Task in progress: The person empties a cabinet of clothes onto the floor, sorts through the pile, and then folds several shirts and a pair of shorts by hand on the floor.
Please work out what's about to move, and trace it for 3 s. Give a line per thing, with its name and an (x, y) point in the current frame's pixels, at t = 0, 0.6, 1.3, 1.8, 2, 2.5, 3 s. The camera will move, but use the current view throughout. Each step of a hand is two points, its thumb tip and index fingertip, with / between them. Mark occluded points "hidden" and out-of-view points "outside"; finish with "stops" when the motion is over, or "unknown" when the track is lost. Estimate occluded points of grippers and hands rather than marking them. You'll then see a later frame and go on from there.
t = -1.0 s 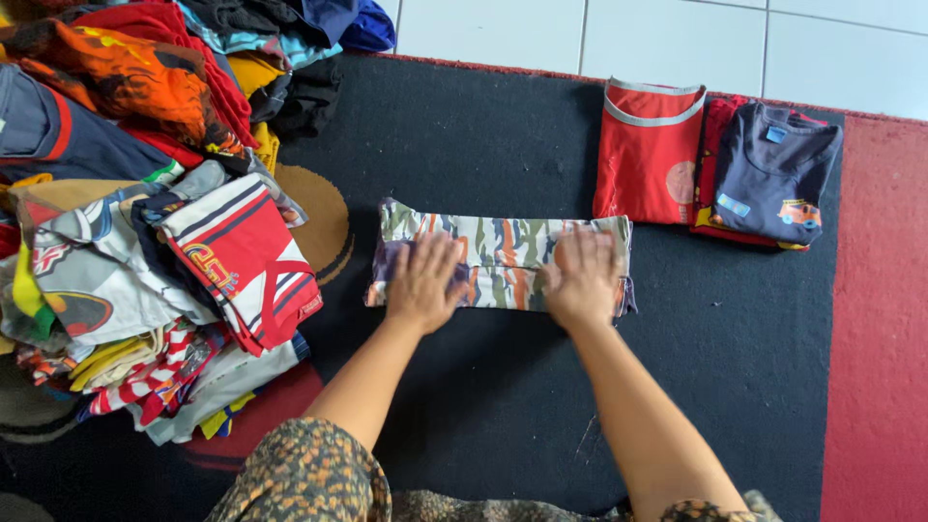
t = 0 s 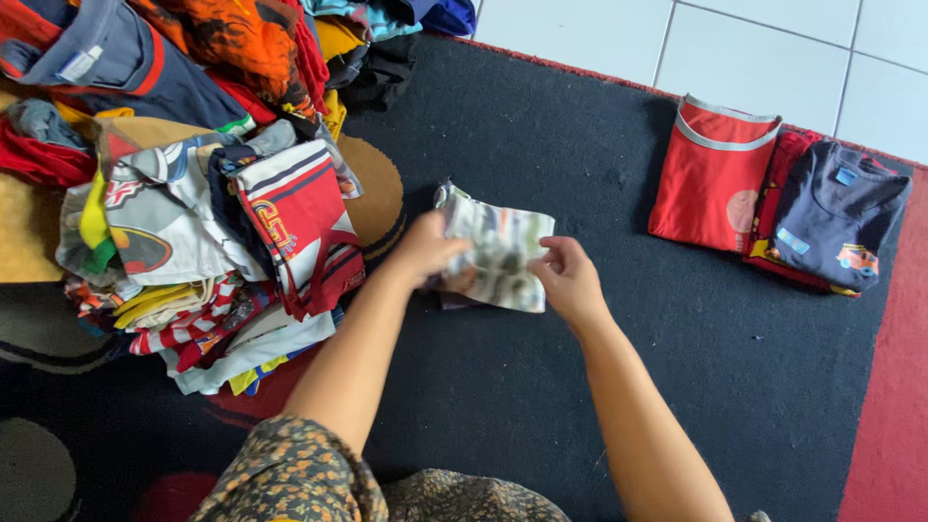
camouflage shirt with purple collar: (493, 254) (513, 252) (786, 192) (747, 182) stops
red and white striped shirt: (300, 228) (300, 228) (300, 228) (300, 228) (300, 228) (308, 207) (344, 213)
left hand: (473, 244)/(473, 221) (464, 197)/(527, 244) (742, 190)/(749, 168) (660, 229)/(651, 212) (630, 241)/(624, 229) (383, 223)/(383, 217) (412, 215)/(414, 209)
right hand: (527, 264)/(539, 242) (535, 291)/(522, 264) (815, 225)/(853, 195) (723, 258)/(752, 247) (649, 255)/(665, 241) (502, 249)/(504, 230) (512, 253)/(513, 236)

